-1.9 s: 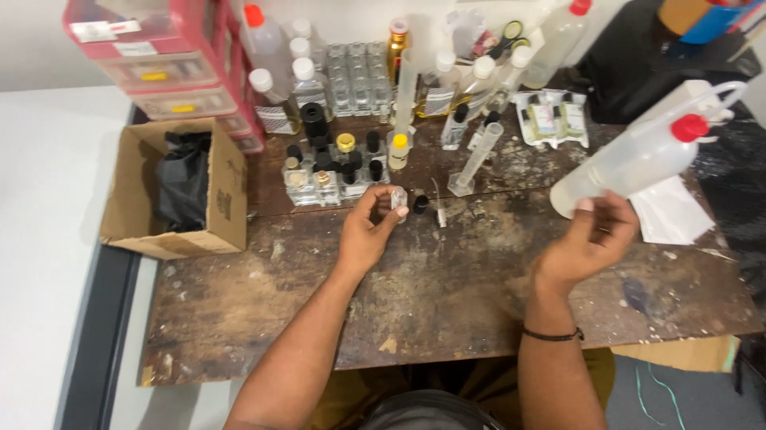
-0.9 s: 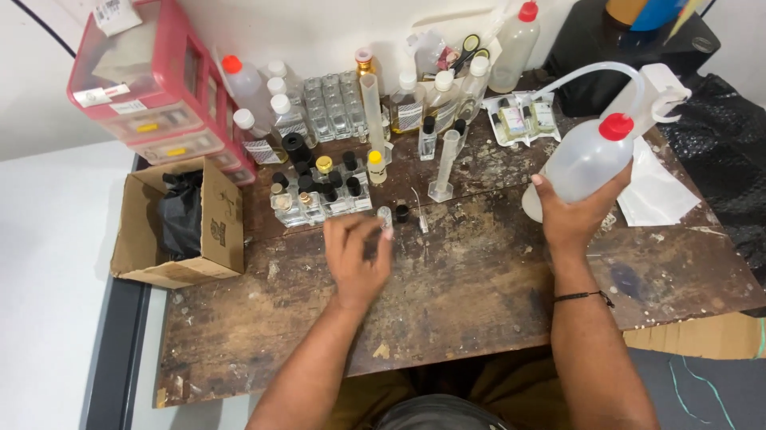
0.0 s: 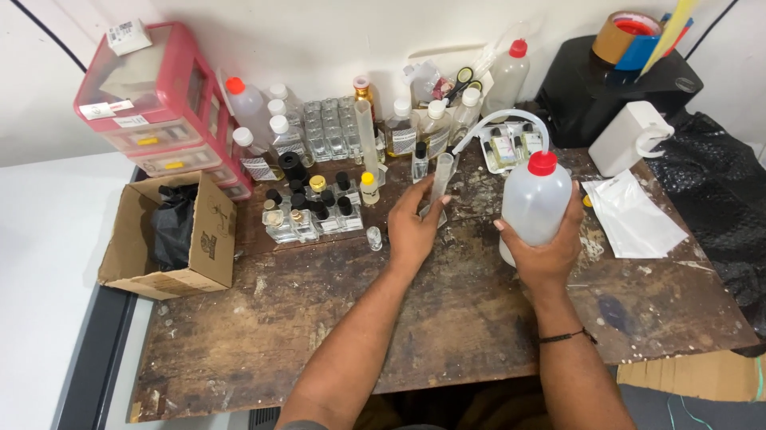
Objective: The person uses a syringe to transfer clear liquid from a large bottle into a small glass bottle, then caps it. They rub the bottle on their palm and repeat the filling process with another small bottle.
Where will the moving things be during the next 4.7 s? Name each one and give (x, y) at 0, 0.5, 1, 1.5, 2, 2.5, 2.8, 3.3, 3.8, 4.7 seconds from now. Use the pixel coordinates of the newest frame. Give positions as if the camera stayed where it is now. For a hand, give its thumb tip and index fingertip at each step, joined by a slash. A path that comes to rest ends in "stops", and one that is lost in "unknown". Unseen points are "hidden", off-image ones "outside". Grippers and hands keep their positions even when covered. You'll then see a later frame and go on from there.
large plastic wash bottle with red cap and curved spout: (535, 209) (532, 208) (534, 209) (536, 209) (535, 209) (536, 209) (537, 209) (539, 210) (543, 209) (568, 187)
small plastic measuring cylinder: (439, 186) (442, 182) (440, 181) (440, 181) (440, 182) (440, 182) (440, 183) (440, 183) (441, 185) (458, 203)
left hand: (444, 195)/(433, 176) (445, 197)/(432, 175) (445, 197)/(431, 175) (444, 197)/(431, 174) (444, 197)/(432, 175) (445, 198)/(433, 175) (443, 198)/(431, 176) (444, 198)/(432, 176) (445, 200)/(432, 179) (458, 216)/(452, 192)
right hand: (498, 224)/(580, 184) (496, 224)/(574, 184) (497, 222)/(574, 187) (499, 221)/(575, 188) (501, 219)/(576, 190) (501, 219)/(576, 189) (502, 218)/(577, 189) (503, 219)/(577, 191) (507, 217)/(581, 190) (553, 195)/(614, 174)

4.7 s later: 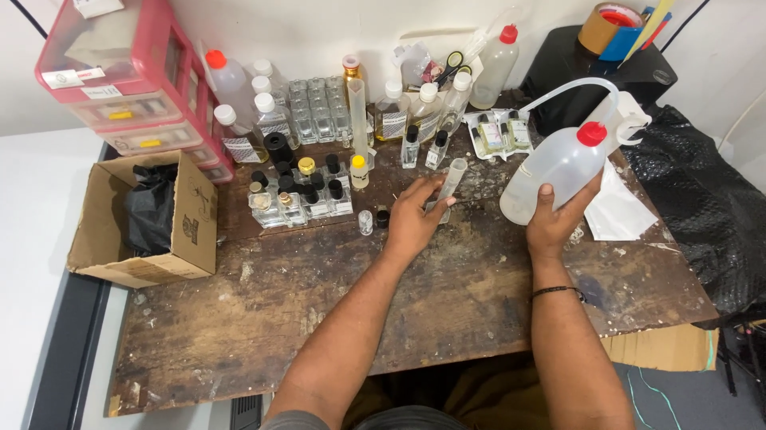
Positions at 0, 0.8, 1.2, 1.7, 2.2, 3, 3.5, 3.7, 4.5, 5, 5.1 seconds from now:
small plastic measuring cylinder: (449, 188) (447, 186) (443, 188) (448, 190) (445, 158) (439, 170) stops
small clear glass bottle with white label: (365, 222) (365, 222) (365, 222) (358, 216) (368, 194) (374, 198) (367, 199) (358, 190) (380, 184) (389, 193) (387, 193)
left hand: (450, 200)/(444, 177) (439, 203)/(442, 181) (380, 211)/(367, 207) (368, 217)/(357, 215) (380, 196)/(374, 173) (384, 199)/(378, 188) (379, 195)/(384, 195) (355, 188)/(376, 191) (382, 198)/(381, 179) (388, 208)/(386, 182) (388, 208)/(384, 181)
right hand: (543, 180)/(601, 159) (443, 196)/(449, 178) (441, 195)/(449, 181) (443, 196)/(453, 181) (438, 165)/(443, 151) (433, 177)/(440, 159) (437, 175)/(441, 157) (435, 177)/(441, 159) (437, 177)/(447, 156) stops

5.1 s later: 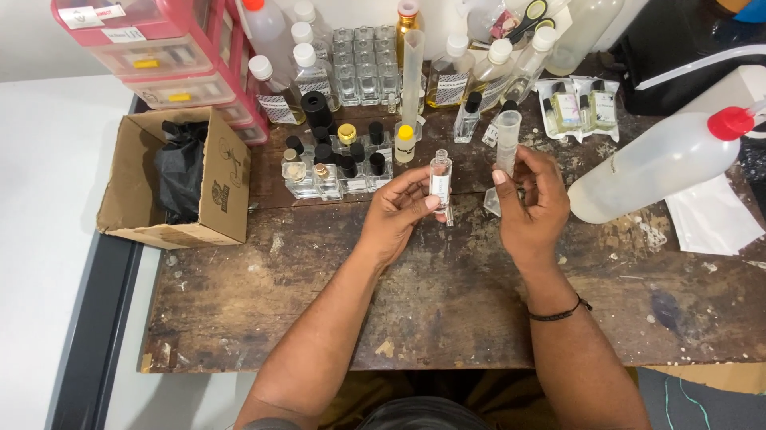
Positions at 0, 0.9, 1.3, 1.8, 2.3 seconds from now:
right hand: (504, 170)/(520, 149) (505, 173)/(504, 153) (507, 171)/(506, 154) stops

